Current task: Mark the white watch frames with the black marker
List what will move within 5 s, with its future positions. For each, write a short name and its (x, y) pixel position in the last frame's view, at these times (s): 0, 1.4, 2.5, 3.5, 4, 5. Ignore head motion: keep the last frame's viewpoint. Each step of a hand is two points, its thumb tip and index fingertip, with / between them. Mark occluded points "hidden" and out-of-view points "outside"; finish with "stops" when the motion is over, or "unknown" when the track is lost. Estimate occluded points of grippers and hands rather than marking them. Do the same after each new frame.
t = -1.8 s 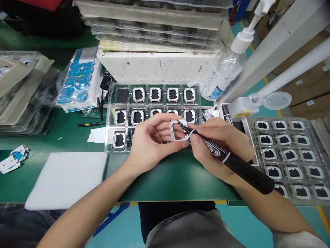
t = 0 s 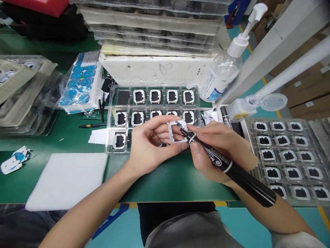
black marker: (229, 167) (231, 177) (219, 161) (227, 146) (227, 146) (227, 154)
white watch frame: (178, 132) (178, 131) (177, 133) (106, 86) (115, 96) hidden
white watch frame: (139, 96) (139, 96) (139, 96) (139, 96) (139, 96) (111, 97)
left hand: (194, 152)/(181, 121) (191, 148)/(177, 123) (191, 147)/(181, 120) (121, 91)/(107, 75) (126, 94)/(123, 85) (140, 103)/(141, 103)
right hand: (191, 144)/(194, 145) (191, 151)/(195, 155) (188, 141)/(190, 142) (193, 125)/(199, 121) (194, 125)/(198, 124) (193, 130)/(195, 132)

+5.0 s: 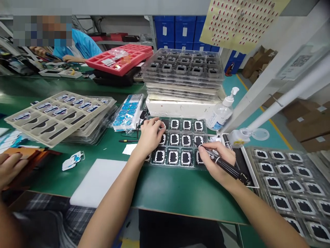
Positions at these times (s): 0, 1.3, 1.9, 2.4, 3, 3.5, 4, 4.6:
black marker: (225, 165) (217, 164) (215, 163) (214, 161) stops
white watch frame: (162, 125) (190, 145) stops
left hand: (164, 128)/(164, 128) (193, 153)/(192, 140) (194, 153)/(192, 139) (194, 153)/(193, 140) (193, 153)/(190, 140) (193, 153)/(191, 142) stops
right hand: (202, 147)/(203, 149) (198, 153)/(201, 151) (196, 153)/(199, 151) (197, 151)/(199, 150) (195, 152)/(198, 150) (195, 152)/(197, 151) stops

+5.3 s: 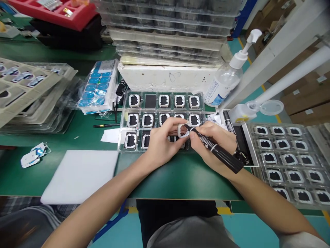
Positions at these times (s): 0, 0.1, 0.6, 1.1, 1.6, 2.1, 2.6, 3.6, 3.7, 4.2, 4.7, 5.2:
black marker: (214, 147) (214, 147) (216, 149) (217, 148) (217, 147) (219, 147) (218, 148) (220, 148) stops
left hand: (188, 136)/(187, 125) (189, 136)/(187, 124) (190, 137)/(187, 123) (190, 137)/(187, 124) (190, 136)/(187, 124) (190, 136)/(188, 124) (191, 137)/(189, 125) (200, 143)/(186, 124) (200, 142)/(186, 124) (198, 142)/(187, 124) (193, 138)/(188, 124) (192, 137)/(188, 125)

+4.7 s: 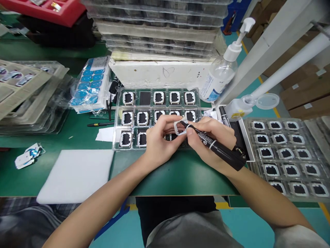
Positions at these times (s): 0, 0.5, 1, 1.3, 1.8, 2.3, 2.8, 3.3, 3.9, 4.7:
black marker: (213, 144) (214, 143) (214, 144) (214, 143) (214, 144) (220, 147) (221, 149) (216, 156) (214, 158) (216, 155)
left hand: (188, 134)/(182, 121) (187, 133)/(182, 121) (187, 133)/(182, 121) (186, 134)/(182, 122) (187, 133)/(184, 121) (193, 139)/(178, 120) (193, 140)/(180, 120) (193, 140)/(179, 119) (191, 143)/(185, 117) (195, 144)/(185, 118)
right hand: (189, 130)/(194, 135) (189, 130)/(194, 134) (189, 131)/(194, 136) (189, 130)/(194, 136) (189, 130)/(193, 133) (191, 132)/(195, 135) (192, 133)/(193, 135) (188, 135)/(190, 136) stops

